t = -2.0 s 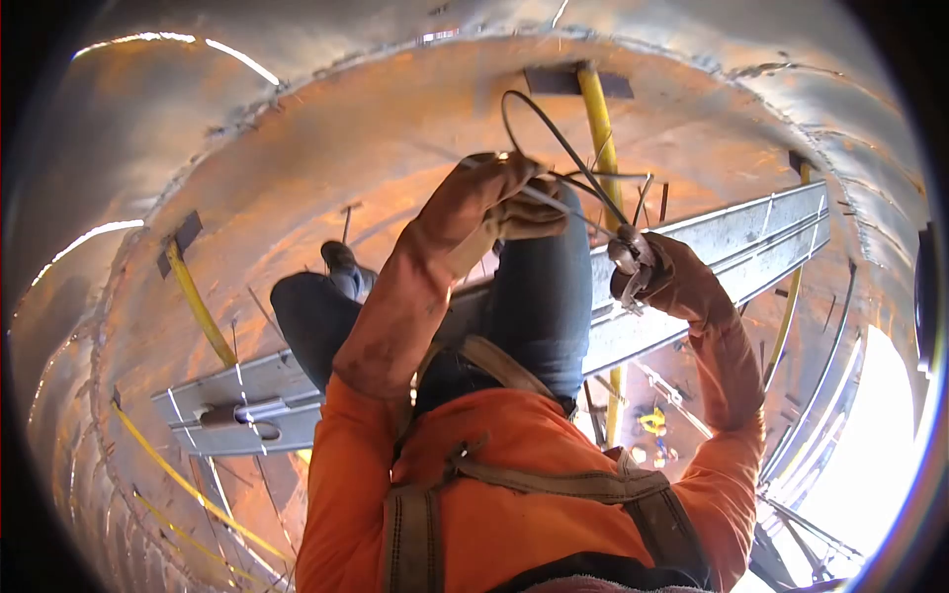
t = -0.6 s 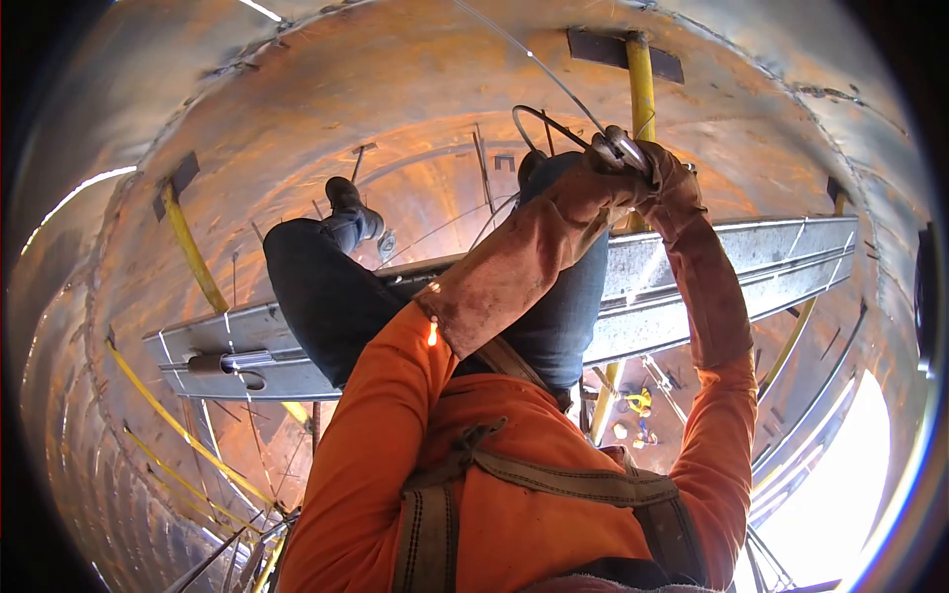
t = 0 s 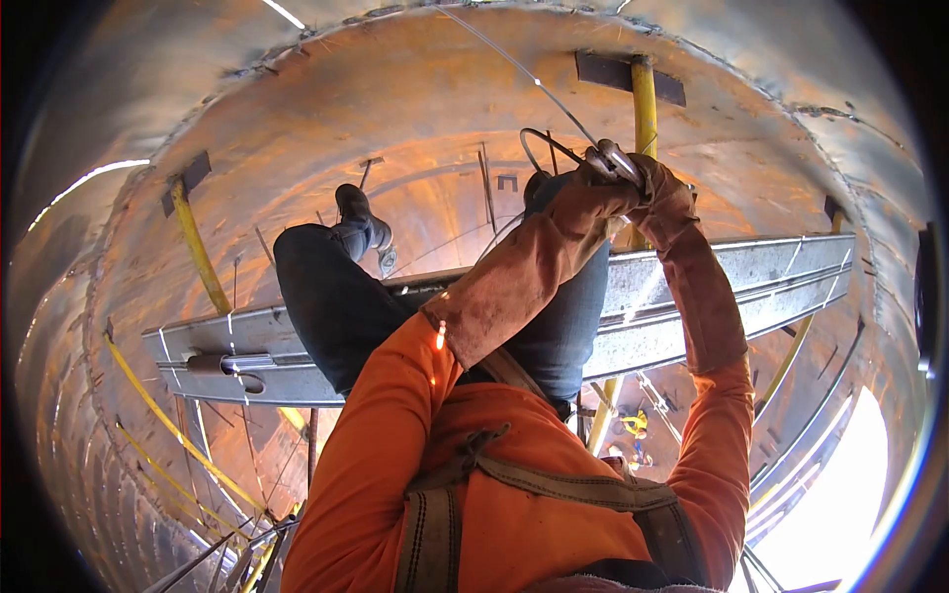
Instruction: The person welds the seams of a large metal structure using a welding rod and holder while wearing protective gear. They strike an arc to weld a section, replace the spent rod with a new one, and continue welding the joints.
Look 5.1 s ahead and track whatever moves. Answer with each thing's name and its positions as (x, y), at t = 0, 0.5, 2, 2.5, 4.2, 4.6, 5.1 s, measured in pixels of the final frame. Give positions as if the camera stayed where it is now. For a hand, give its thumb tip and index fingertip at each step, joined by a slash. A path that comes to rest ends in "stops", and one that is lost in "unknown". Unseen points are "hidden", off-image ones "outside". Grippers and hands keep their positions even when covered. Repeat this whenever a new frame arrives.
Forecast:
left hand: (634, 205)/(637, 196) (633, 202)/(645, 190) (639, 196)/(646, 174) (636, 198)/(650, 176) (639, 195)/(645, 174) (631, 193)/(638, 169) (628, 190)/(636, 171)
right hand: (626, 170)/(613, 162) (631, 163)/(612, 157) (641, 155)/(611, 159) (636, 173)/(613, 158) (637, 157)/(613, 158) (638, 162)/(608, 156) (618, 187)/(613, 159)

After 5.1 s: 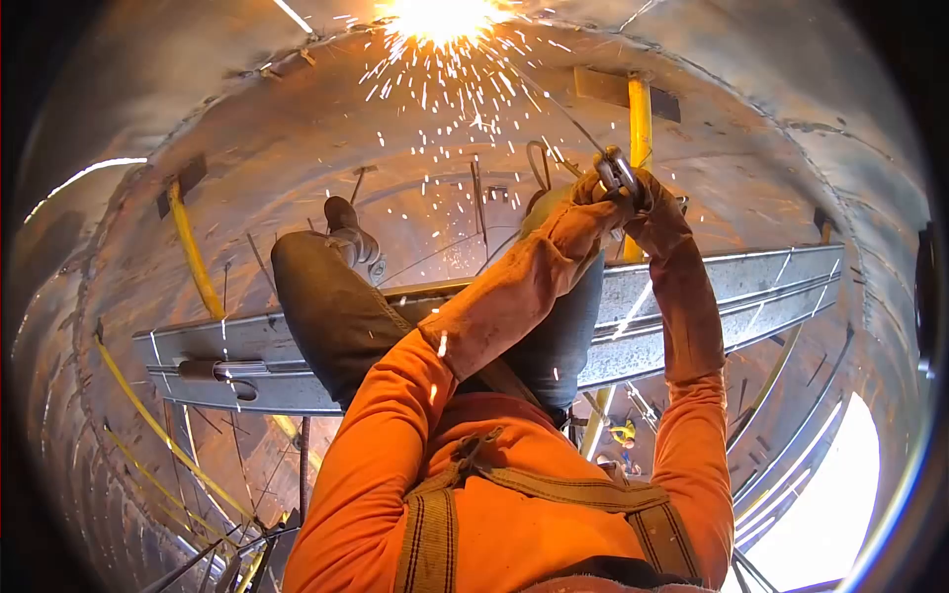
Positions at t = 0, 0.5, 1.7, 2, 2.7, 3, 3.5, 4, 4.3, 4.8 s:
right hand: (617, 203)/(612, 176) (634, 177)/(610, 169) (639, 174)/(612, 170) (618, 196)/(610, 181) (635, 176)/(613, 172) (634, 177)/(612, 170) (611, 202)/(604, 183) (608, 195)/(600, 181) (632, 183)/(615, 168) (641, 169)/(616, 166)

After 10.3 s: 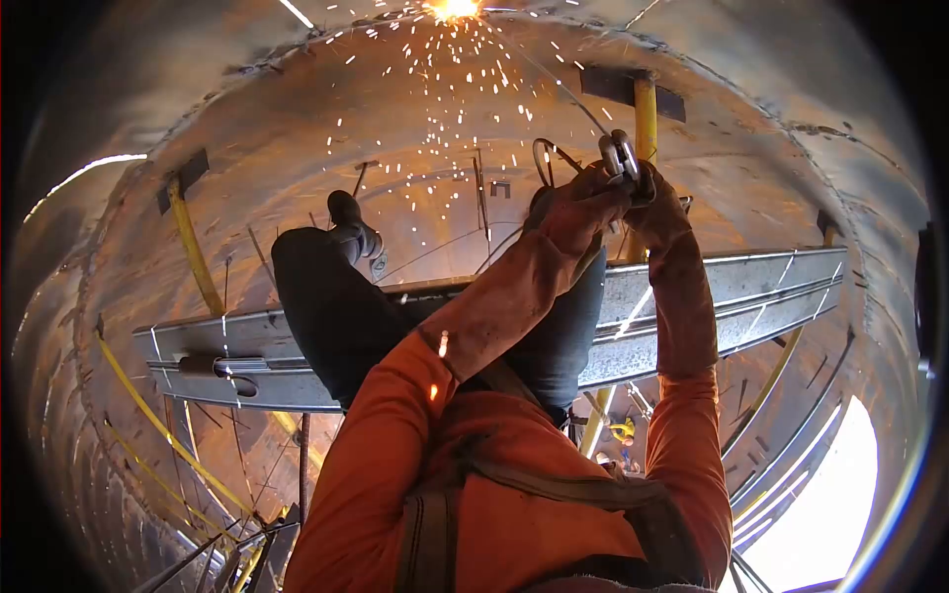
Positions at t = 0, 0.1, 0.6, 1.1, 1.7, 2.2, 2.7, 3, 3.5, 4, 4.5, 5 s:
right hand: (630, 174)/(616, 165) (637, 166)/(620, 160) (646, 165)/(620, 159) (641, 169)/(619, 163) (646, 166)/(620, 162) (639, 157)/(619, 159) (640, 162)/(618, 159) (633, 162)/(617, 158) (643, 156)/(617, 159) (627, 172)/(614, 164) (613, 185)/(609, 166) (644, 164)/(622, 162)

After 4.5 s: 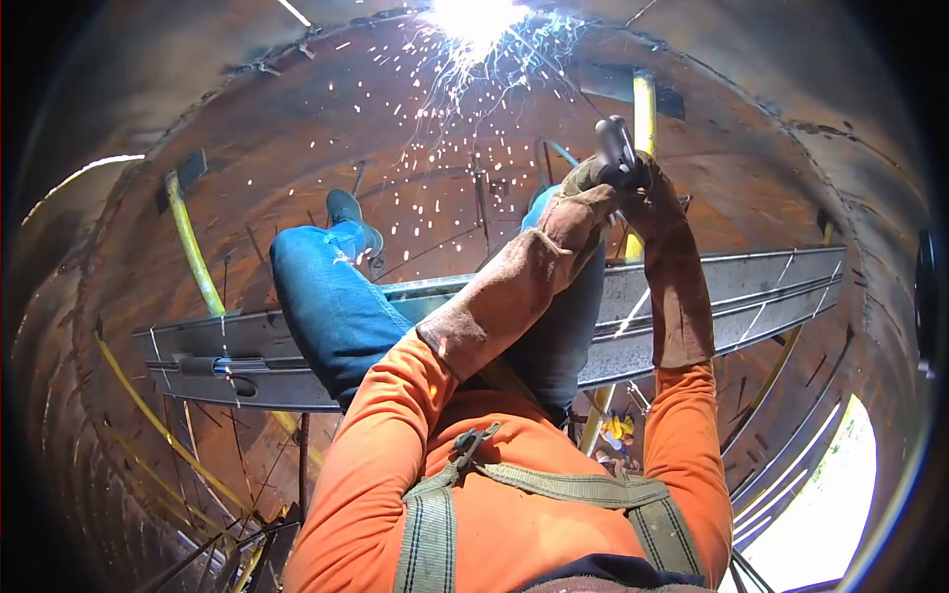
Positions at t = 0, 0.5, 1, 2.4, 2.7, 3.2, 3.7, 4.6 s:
right hand: (612, 184)/(608, 165) (643, 162)/(621, 160) (645, 158)/(620, 155) (612, 177)/(610, 159) (601, 177)/(597, 161) (649, 156)/(619, 149) (641, 154)/(618, 152) (610, 171)/(607, 153)

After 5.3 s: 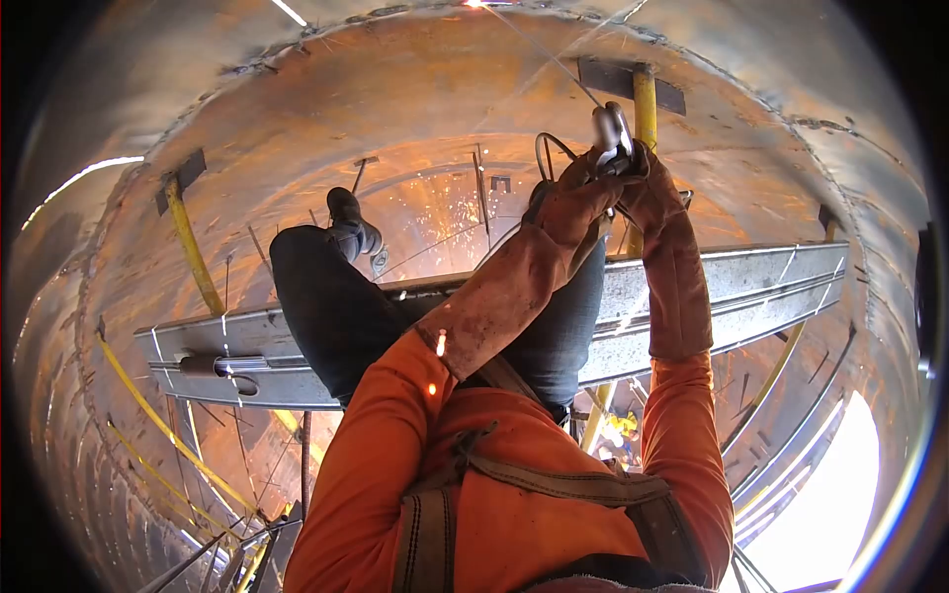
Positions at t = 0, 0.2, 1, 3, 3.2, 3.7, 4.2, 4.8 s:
right hand: (646, 143)/(613, 142) (641, 141)/(612, 141) (640, 147)/(615, 143) (624, 147)/(610, 143) (632, 143)/(606, 141) (648, 145)/(617, 136) (628, 146)/(607, 140) (644, 141)/(615, 136)

